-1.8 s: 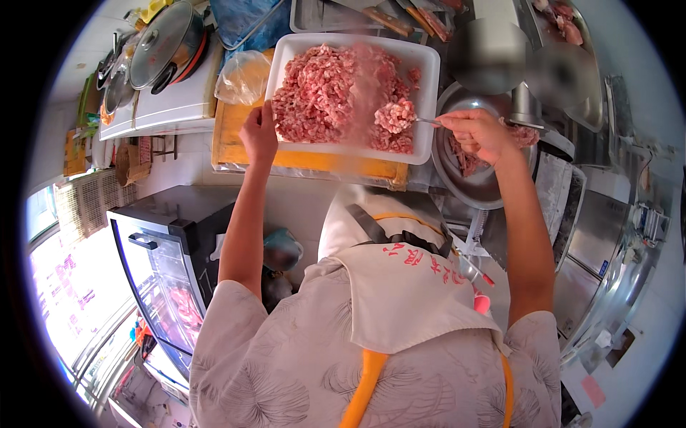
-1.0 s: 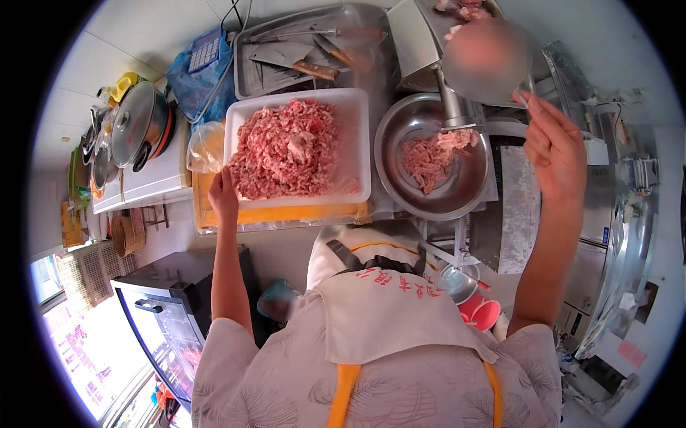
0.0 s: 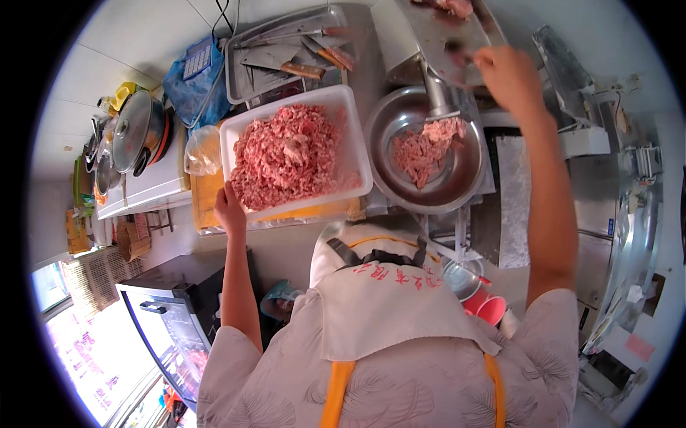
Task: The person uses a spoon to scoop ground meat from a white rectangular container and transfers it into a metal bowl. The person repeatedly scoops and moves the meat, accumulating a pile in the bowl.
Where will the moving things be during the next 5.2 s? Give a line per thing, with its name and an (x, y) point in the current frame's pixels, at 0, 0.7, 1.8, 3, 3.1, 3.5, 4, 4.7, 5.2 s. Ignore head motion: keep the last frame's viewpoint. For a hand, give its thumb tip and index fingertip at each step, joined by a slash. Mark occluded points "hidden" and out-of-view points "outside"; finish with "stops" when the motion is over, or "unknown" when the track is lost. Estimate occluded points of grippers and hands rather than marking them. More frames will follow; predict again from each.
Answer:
metal spoon: (469, 57) (475, 70) (353, 152) (367, 170) (364, 166) (355, 146) (508, 50) (483, 64) (482, 73)
right hand: (481, 59)/(480, 56) (492, 82)/(491, 84) (369, 152)/(371, 154) (381, 163)/(380, 169) (381, 159)/(379, 166) (384, 143)/(376, 149) (531, 72)/(523, 65) (495, 71)/(494, 68) (503, 83)/(502, 79)

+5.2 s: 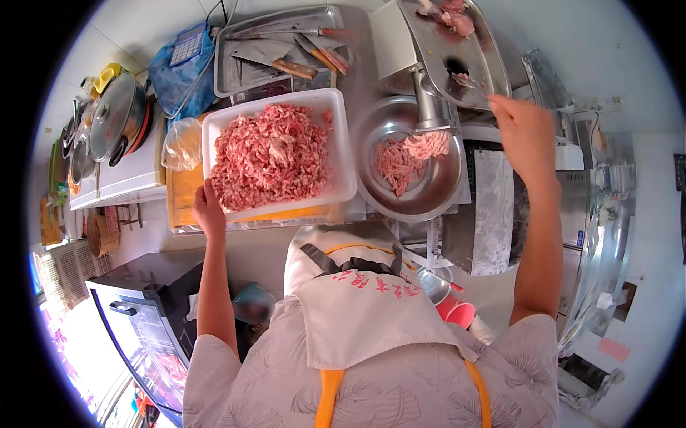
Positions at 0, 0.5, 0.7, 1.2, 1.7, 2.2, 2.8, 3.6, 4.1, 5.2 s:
metal spoon: (479, 90) (481, 79) (486, 81) (334, 116) (329, 130) (335, 160) (341, 158) (332, 163) (338, 154) (478, 72)
right hand: (498, 101)/(496, 97) (502, 88)/(503, 86) (509, 88)/(511, 86) (348, 127)/(349, 129) (341, 125)/(339, 125) (341, 159)/(337, 156) (354, 158)/(354, 158) (345, 162)/(340, 163) (360, 157)/(350, 159) (492, 85)/(489, 78)

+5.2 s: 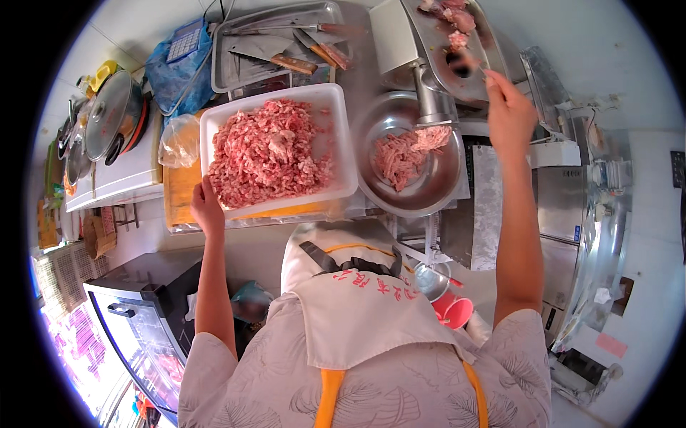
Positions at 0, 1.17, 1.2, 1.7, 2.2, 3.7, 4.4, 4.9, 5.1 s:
metal spoon: (479, 68) (464, 76) (465, 75) (484, 72) (474, 78) (339, 165) (346, 149) (518, 71) (487, 76)
right hand: (492, 81)/(490, 74) (480, 75)/(480, 79) (480, 76)/(480, 80) (502, 80)/(500, 75) (487, 85)/(487, 82) (347, 161)/(345, 163) (374, 146)/(364, 147) (539, 97)/(529, 86) (503, 92)/(501, 82)

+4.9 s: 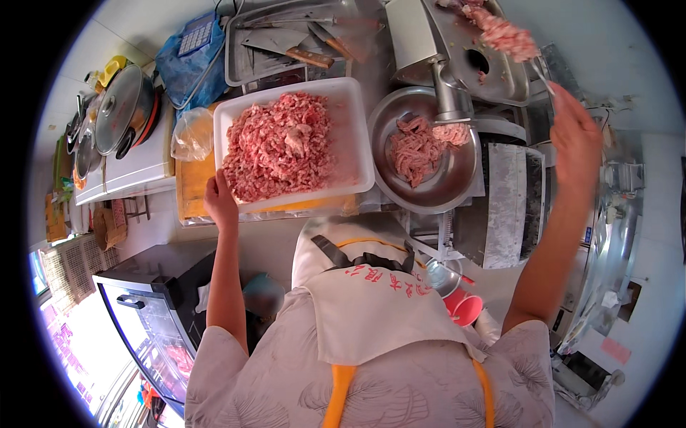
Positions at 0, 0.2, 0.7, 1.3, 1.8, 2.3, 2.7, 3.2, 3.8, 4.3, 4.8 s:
metal spoon: (539, 72) (508, 74) (504, 80) (494, 78) (501, 83) (386, 118) (328, 125) (347, 159) (364, 150) (400, 116) (510, 76)
right hand: (560, 99)/(550, 87) (524, 92)/(521, 81) (518, 98)/(516, 89) (511, 86)/(511, 84) (520, 92)/(521, 89) (420, 127)/(417, 121) (342, 130)/(337, 128) (356, 161)/(354, 159) (381, 144)/(376, 148) (432, 115)/(415, 116) (529, 91)/(527, 79)

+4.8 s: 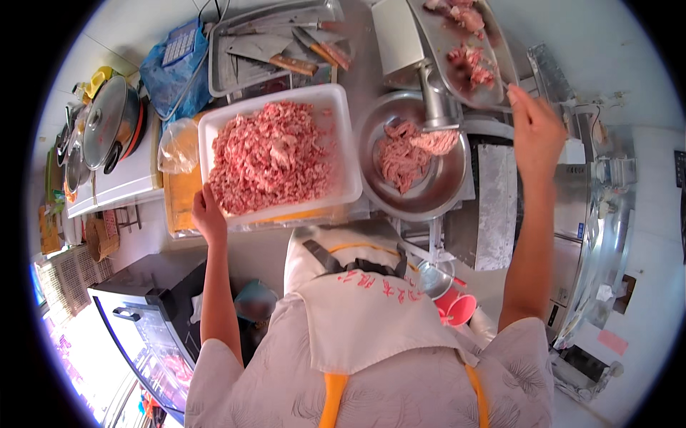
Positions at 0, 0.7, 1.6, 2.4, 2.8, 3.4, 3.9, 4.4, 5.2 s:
metal spoon: (501, 81) (501, 69) (499, 63) (509, 68) (511, 105) (501, 86) (500, 99) (328, 145) (346, 176)
right hand: (520, 96)/(518, 85) (524, 92)/(524, 85) (519, 72)/(518, 70) (531, 86)/(531, 85) (538, 117)/(540, 113) (522, 103)/(523, 99) (528, 130)/(527, 121) (341, 155)/(342, 159) (355, 170)/(355, 172)

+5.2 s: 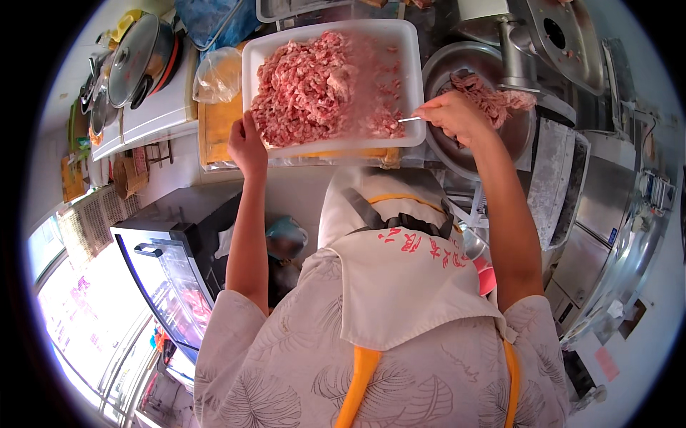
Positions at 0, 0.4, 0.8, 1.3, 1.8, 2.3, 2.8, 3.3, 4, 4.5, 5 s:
metal spoon: (407, 119) (416, 108) (596, 80) (591, 58) (601, 61) (604, 53) (618, 134) (538, 145) (516, 130) (504, 131) (496, 146)
right hand: (418, 114)/(417, 117) (442, 111)/(432, 112) (621, 119)/(611, 100) (599, 84)/(599, 76) (607, 93)/(609, 85) (621, 77)/(620, 71) (625, 182)/(622, 162) (536, 165)/(525, 161) (512, 148)/(504, 146) (502, 153)/(503, 153) (496, 161)/(492, 163)

